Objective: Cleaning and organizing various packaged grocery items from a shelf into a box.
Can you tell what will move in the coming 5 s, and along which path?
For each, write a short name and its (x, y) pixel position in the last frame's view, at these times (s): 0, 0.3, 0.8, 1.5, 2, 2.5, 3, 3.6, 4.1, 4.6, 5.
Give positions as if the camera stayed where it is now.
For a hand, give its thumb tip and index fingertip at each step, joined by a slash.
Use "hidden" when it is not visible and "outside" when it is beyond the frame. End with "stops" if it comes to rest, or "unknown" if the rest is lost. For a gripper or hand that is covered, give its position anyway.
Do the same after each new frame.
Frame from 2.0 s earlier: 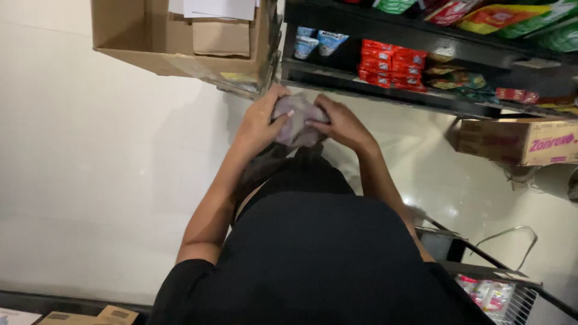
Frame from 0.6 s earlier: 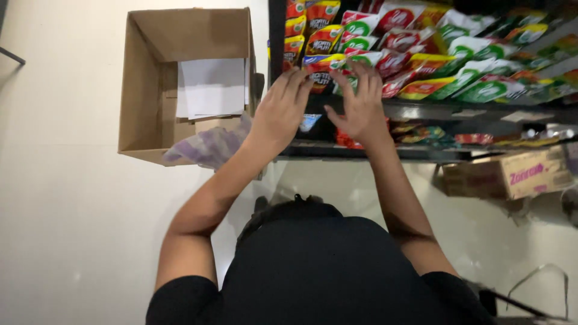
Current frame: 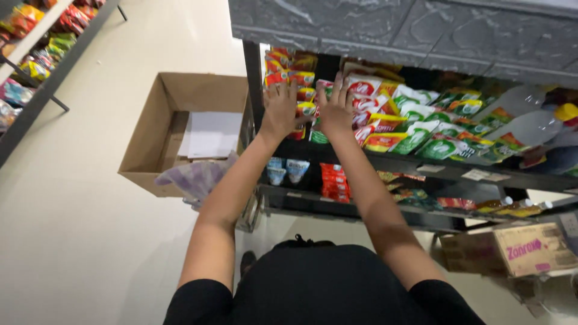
bunch of red-yellow and green sauce pouches: (305, 113) (305, 116) (307, 121) (299, 153) (192, 142) (213, 162) (202, 158) (197, 153) stops
bunch of red-white, yellow and green pouches: (384, 134) (384, 134) (384, 134) (384, 134) (384, 134) (384, 134) (384, 134) (384, 134) (384, 134) (374, 123) (371, 129)
left hand: (315, 120)/(292, 79) (312, 119)/(299, 95) (314, 118)/(304, 116) (314, 140)/(295, 138) (183, 123)/(163, 120) (204, 158)/(202, 146) (215, 155)/(204, 139) (316, 173)/(313, 139) (373, 146)/(380, 91) (372, 122)/(379, 92) (370, 120)/(373, 113)
right hand: (313, 129)/(320, 81) (312, 120)/(316, 92) (314, 122)/(318, 99) (312, 141)/(312, 127) (192, 128)/(192, 112) (215, 163)/(212, 144) (214, 149)/(211, 135) (333, 153)/(333, 137) (373, 143)/(388, 106) (376, 130)/(384, 104) (377, 127)/(380, 121)

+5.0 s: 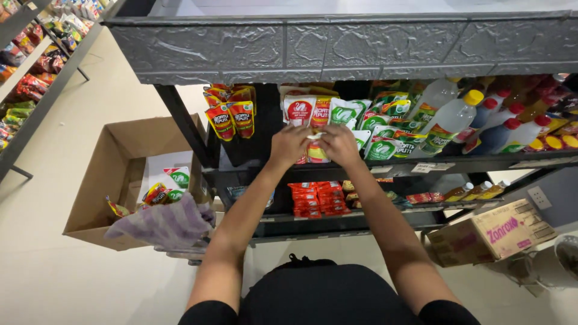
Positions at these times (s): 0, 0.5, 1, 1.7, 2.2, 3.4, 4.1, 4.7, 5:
bunch of red-white, yellow and green pouches: (316, 146) (284, 147) (156, 200) (151, 175) (157, 176) stops
left hand: (311, 139)/(312, 132) (269, 140)/(276, 133) (118, 186)/(114, 180) (128, 152)/(127, 152) (136, 181)/(129, 158) (60, 160)/(63, 155) (70, 124)/(73, 121) (137, 83)/(140, 70) (220, 95)/(226, 91)
right hand: (318, 144)/(320, 138) (296, 143)/(294, 140) (156, 185)/(155, 177) (151, 163)/(153, 159) (157, 177)/(157, 156) (105, 195)/(129, 188) (88, 176)/(111, 181) (146, 113)/(160, 89) (189, 102)/(213, 81)

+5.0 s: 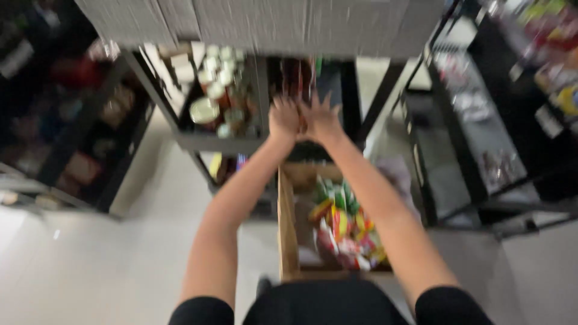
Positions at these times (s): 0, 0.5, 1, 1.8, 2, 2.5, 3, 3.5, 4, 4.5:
bunch of red and yellow sauce pouches: (298, 113) (300, 120) (299, 119) (321, 148) (335, 214) (330, 224) (331, 224) (334, 222) (324, 219) (324, 219)
left hand: (291, 112)/(288, 105) (289, 102)/(286, 101) (292, 108)/(290, 104) (314, 142)/(317, 137) (323, 191)/(323, 192) (329, 218)/(318, 188) (333, 259)/(323, 248) (338, 256)/(333, 240) (436, 235)/(431, 220) (495, 212)/(485, 194)
right hand: (294, 139)/(297, 96) (290, 115)/(289, 95) (301, 113)/(303, 105) (329, 151)/(329, 138) (333, 199)/(327, 186) (340, 220)/(347, 196) (345, 242)/(347, 223) (341, 252)/(337, 231) (429, 240)/(427, 221) (508, 220)/(500, 206)

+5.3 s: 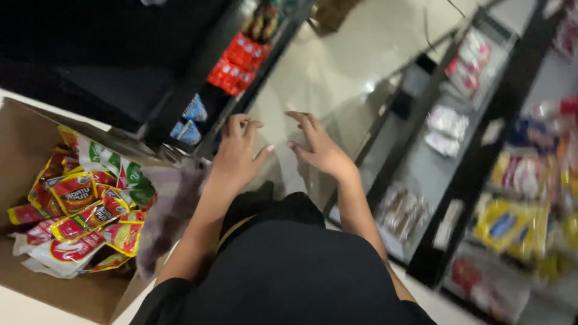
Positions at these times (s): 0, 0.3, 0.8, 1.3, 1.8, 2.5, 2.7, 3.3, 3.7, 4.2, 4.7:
bunch of white-red, yellow and green pouches: outside outside outside outside outside outside (207, 52) (81, 228) (95, 216) (94, 204) (94, 204)
green and white swan pouch: hidden hidden outside outside outside outside (252, 21) (151, 110) (93, 161) (114, 183) (114, 183)
left hand: (270, 150)/(259, 125) (273, 99)/(252, 74) (215, 7)/outside outside outside (178, 11)/(169, 1) (190, 86)/(180, 82) (45, 285)/(32, 292) (91, 250)/(64, 246) (120, 176)/(84, 160) (251, 38)/(224, 9)
right hand: (289, 147)/(287, 114) (313, 82)/(310, 41) outside outside outside outside (205, 10)/outside (64, 220)/(43, 217) (87, 221)/(63, 217) (145, 168)/(119, 160) (278, 1)/outside

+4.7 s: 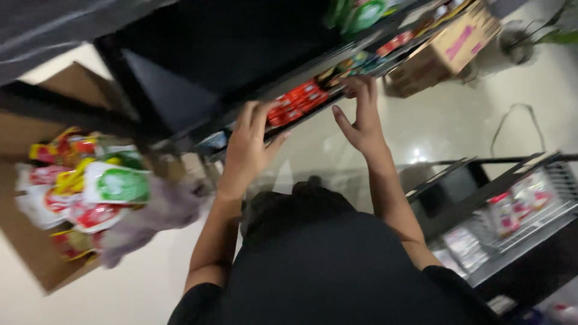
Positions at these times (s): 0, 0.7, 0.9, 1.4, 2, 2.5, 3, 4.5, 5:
purple striped cloth: (152, 218) (152, 218) (152, 218) (152, 218) (152, 218) (152, 218) (115, 188) (269, 7) (205, 78)
bunch of green and white pouches: (363, 14) (363, 14) (367, 2) (344, 29) (272, 181) (65, 266) (58, 235) (88, 224) (88, 224)
left hand: (288, 134)/(275, 103) (378, 27)/outside (366, 7)/outside (340, 57)/(343, 55) (277, 209)/(273, 208) (42, 300)/(33, 311) (82, 225)/(45, 221) (176, 78)/(173, 89) (159, 76)/(152, 84)
right hand: (335, 108)/(338, 84) (390, 26)/outside outside (356, 73)/(384, 5) (286, 200)/(256, 172) (141, 245)/(106, 219) (131, 166)/(125, 156) (279, 46)/(270, 30) (205, 99)/(191, 98)

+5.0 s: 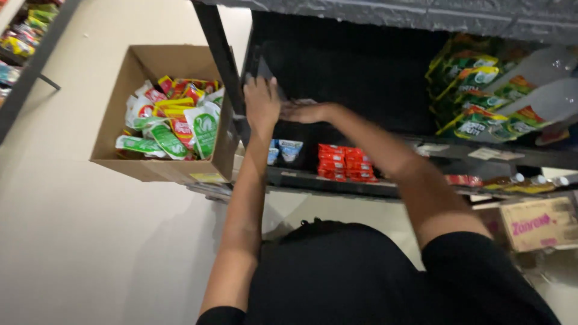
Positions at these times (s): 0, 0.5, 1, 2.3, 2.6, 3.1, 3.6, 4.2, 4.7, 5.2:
purple striped cloth: (296, 107) (288, 79) (346, 88) (296, 108) (362, 114) (286, 95) (277, 165) (240, 167) (223, 159) (232, 154)
left hand: (273, 79)/(265, 82) (272, 79)/(264, 85) (273, 77)/(264, 84) (279, 79)/(264, 76) (278, 82)/(269, 81) (278, 84)/(272, 85) (277, 178)/(269, 167) (178, 161)/(180, 158) (203, 129)/(192, 120) (172, 130)/(176, 117)
right hand: (286, 118)/(277, 114) (292, 101)/(287, 94) (330, 122)/(319, 116) (292, 115)/(282, 110) (388, 127)/(385, 124) (282, 113)/(286, 113) (299, 170)/(296, 165) (228, 147)/(221, 143) (219, 138)/(223, 130) (229, 146)/(240, 135)

